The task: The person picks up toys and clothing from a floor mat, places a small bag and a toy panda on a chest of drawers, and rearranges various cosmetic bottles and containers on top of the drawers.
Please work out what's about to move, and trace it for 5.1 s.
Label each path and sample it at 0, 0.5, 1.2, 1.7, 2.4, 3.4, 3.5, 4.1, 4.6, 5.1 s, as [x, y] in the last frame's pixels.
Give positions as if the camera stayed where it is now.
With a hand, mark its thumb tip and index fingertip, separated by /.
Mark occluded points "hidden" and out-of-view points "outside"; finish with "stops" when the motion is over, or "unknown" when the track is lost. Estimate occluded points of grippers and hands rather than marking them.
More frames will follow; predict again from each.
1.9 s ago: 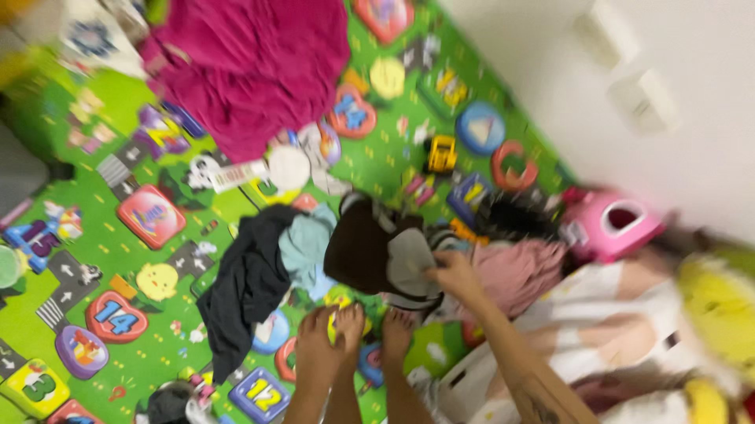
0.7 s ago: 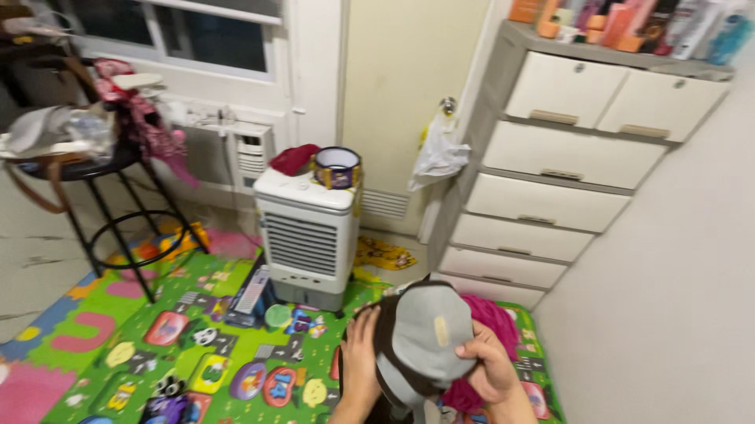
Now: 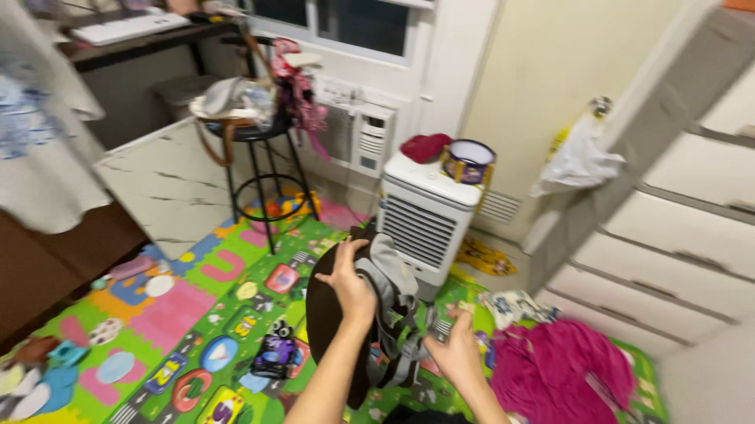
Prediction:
brown and gray fabric bag: [366, 306] [307, 290] [327, 277] [330, 257] [336, 251] [376, 190] [349, 197] [133, 243] [24, 204] [73, 118]
left hand: [355, 273]/[364, 243] [399, 263]/[395, 257] [290, 329]/[206, 306] [262, 304]/[226, 305] [296, 263]/[321, 244] [327, 312]/[370, 324] [307, 302]/[358, 284] [104, 279]/[130, 265] outside/[22, 217] [44, 129]/[71, 127]
right hand: [423, 338]/[447, 311] [323, 312]/[321, 300] [364, 247]/[340, 242] [380, 218]/[350, 217] [374, 251]/[351, 248] [377, 222]/[357, 213] [358, 228]/[335, 221] [175, 244]/[154, 246] [71, 207]/[52, 213] [115, 135]/[105, 135]

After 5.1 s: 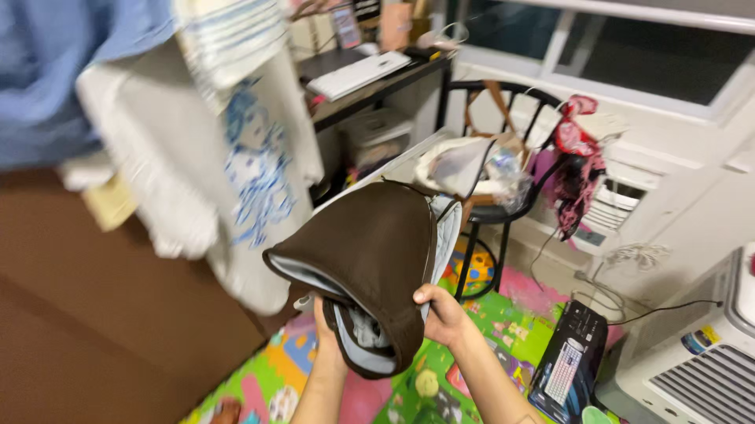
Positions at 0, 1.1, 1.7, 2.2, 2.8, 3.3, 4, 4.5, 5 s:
brown and gray fabric bag: [363, 269] [474, 41] [496, 118] [502, 99] [501, 113] [501, 113] hidden hidden hidden
left hand: [322, 281]/[352, 273] [449, 62]/[462, 64] [482, 138]/[484, 142] [502, 94]/[502, 82] [506, 120]/[515, 104] [517, 166]/[534, 161] [550, 318]/[590, 326] outside outside
right hand: [421, 303]/[398, 292] [494, 62]/[483, 59] [504, 139]/[502, 137] [514, 124]/[522, 129] [508, 140]/[520, 137] [508, 184]/[528, 179] [506, 398]/[534, 418] outside outside

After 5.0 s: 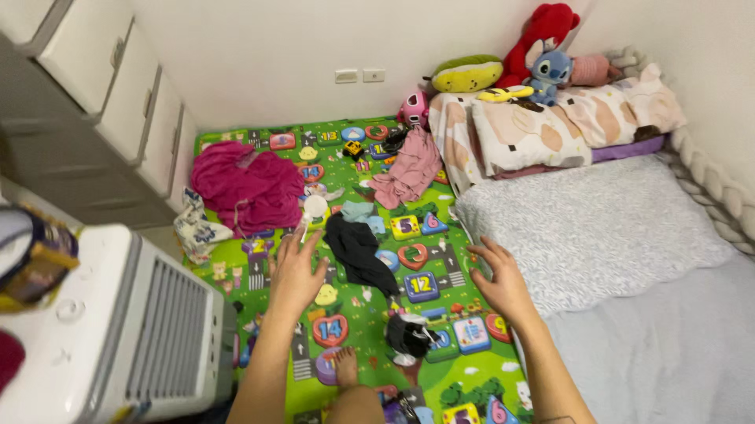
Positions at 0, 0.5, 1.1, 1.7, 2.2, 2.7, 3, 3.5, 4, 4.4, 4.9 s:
yellow toy truck: [353, 150] [353, 150] [353, 150] [353, 150] [353, 150] [353, 150] [328, 157] [340, 146] [336, 123] [380, 121] [554, 199]
pink toy bus: [413, 110] [413, 110] [413, 110] [413, 110] [413, 110] [413, 110] [408, 113] [389, 116] [357, 113] [331, 101] [387, 188]
left hand: [325, 260]/[317, 229] [293, 166]/[290, 143] [332, 84]/[329, 68] [348, 64]/[342, 54] [346, 98]/[335, 96] [345, 147]/[332, 149] [341, 141]/[327, 136] [345, 126]/[333, 119] [348, 94]/[328, 88] [394, 81]/[375, 83] [565, 142]/[580, 155]
right hand: [473, 270]/[470, 246] [432, 162]/[431, 146] [434, 75]/[430, 67] [427, 51]/[425, 46] [407, 67]/[405, 63] [389, 100]/[387, 86] [390, 103]/[389, 98] [384, 91]/[386, 87] [370, 68]/[367, 70] [360, 67]/[354, 73] [407, 151]/[401, 161]

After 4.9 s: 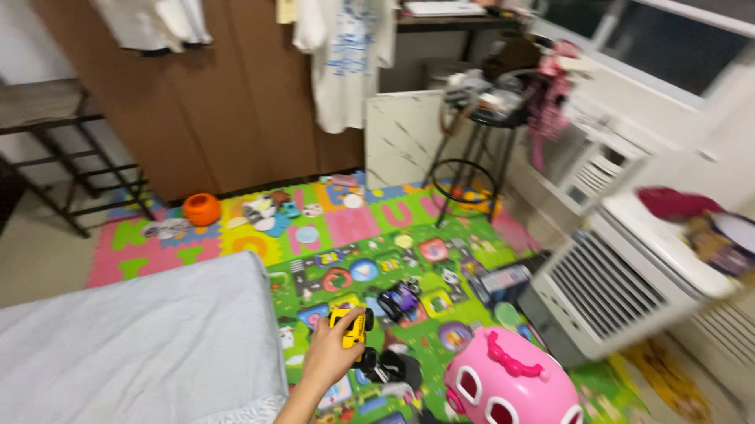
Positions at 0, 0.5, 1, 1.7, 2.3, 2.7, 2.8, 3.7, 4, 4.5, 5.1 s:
yellow toy truck: [352, 332] [208, 212] [170, 169] [85, 122] [7, 113] outside outside outside outside outside [27, 91]
pink toy bus: [510, 382] [373, 238] [321, 190] [204, 140] [109, 143] [58, 123] [47, 114] [72, 86] [70, 93] [93, 108] [93, 108]
left hand: [360, 350]/[360, 310] [225, 228]/[213, 201] [183, 180]/[163, 165] [96, 131]/[71, 122] [18, 118]/outside outside outside outside outside outside outside/[4, 84]
right hand: [519, 385]/[517, 376] [394, 226]/[392, 222] [334, 161]/[332, 161] [204, 94]/[201, 95] [105, 88]/[105, 90] [51, 68]/[49, 69] [35, 60]/[34, 60] outside outside [30, 48]/[34, 51] [70, 66]/[78, 79]

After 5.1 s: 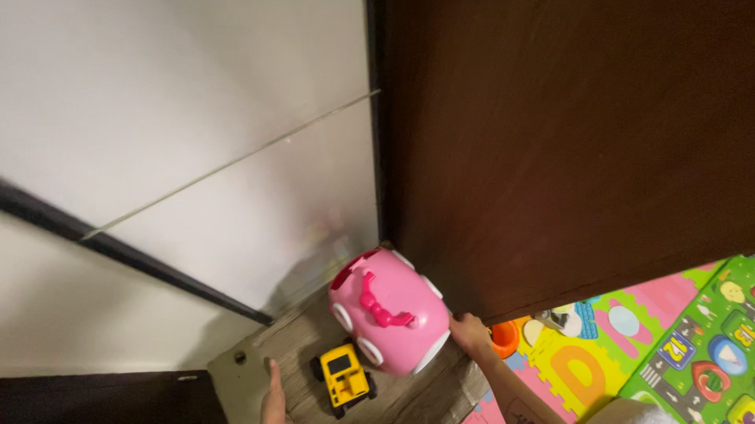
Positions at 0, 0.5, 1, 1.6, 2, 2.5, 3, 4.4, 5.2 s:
yellow toy truck: [343, 377] [343, 377] [343, 377] [319, 393] [316, 408] [324, 409] [389, 404] [493, 352] [493, 352]
pink toy bus: [389, 311] [389, 311] [389, 311] [368, 310] [375, 302] [368, 303] [425, 298] stops
wood-topped stool with black legs: [383, 383] [385, 386] [377, 396] [353, 390] stops
left hand: [272, 355]/[281, 374] [276, 340]/[279, 357] [274, 344]/[273, 361] outside/[307, 380] outside/[286, 394] outside/[298, 395] outside/[366, 388] outside [518, 421]/[519, 410]
right hand: [445, 312]/[453, 324] [444, 308]/[457, 315] [443, 313]/[453, 314] [359, 392]/[351, 327] [362, 372]/[367, 308] [396, 362]/[414, 311] [434, 361]/[452, 334] outside [577, 420]/[579, 405]

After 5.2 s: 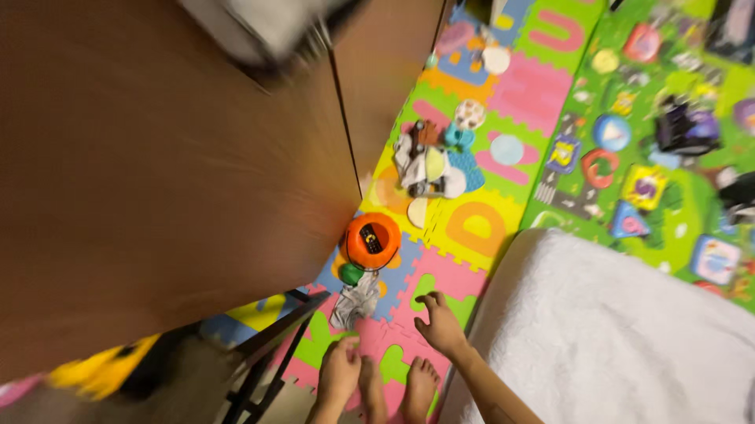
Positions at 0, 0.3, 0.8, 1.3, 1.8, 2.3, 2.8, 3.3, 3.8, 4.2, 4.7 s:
orange pumpkin bucket: [372, 240] [372, 240] [386, 250] [412, 266] [426, 329] outside outside outside outside outside outside
small green toy: [350, 273] [350, 273] [365, 282] [406, 278] [437, 367] hidden hidden hidden hidden hidden hidden
left hand: [354, 350]/[354, 336] [362, 306]/[355, 289] [366, 280]/[359, 267] [407, 290]/[398, 272] [424, 363]/[429, 339] outside outside outside outside outside outside
right hand: [416, 317]/[418, 296] [402, 284]/[398, 262] [402, 275]/[395, 263] [436, 305]/[421, 291] [462, 415]/[444, 403] outside outside outside outside outside outside

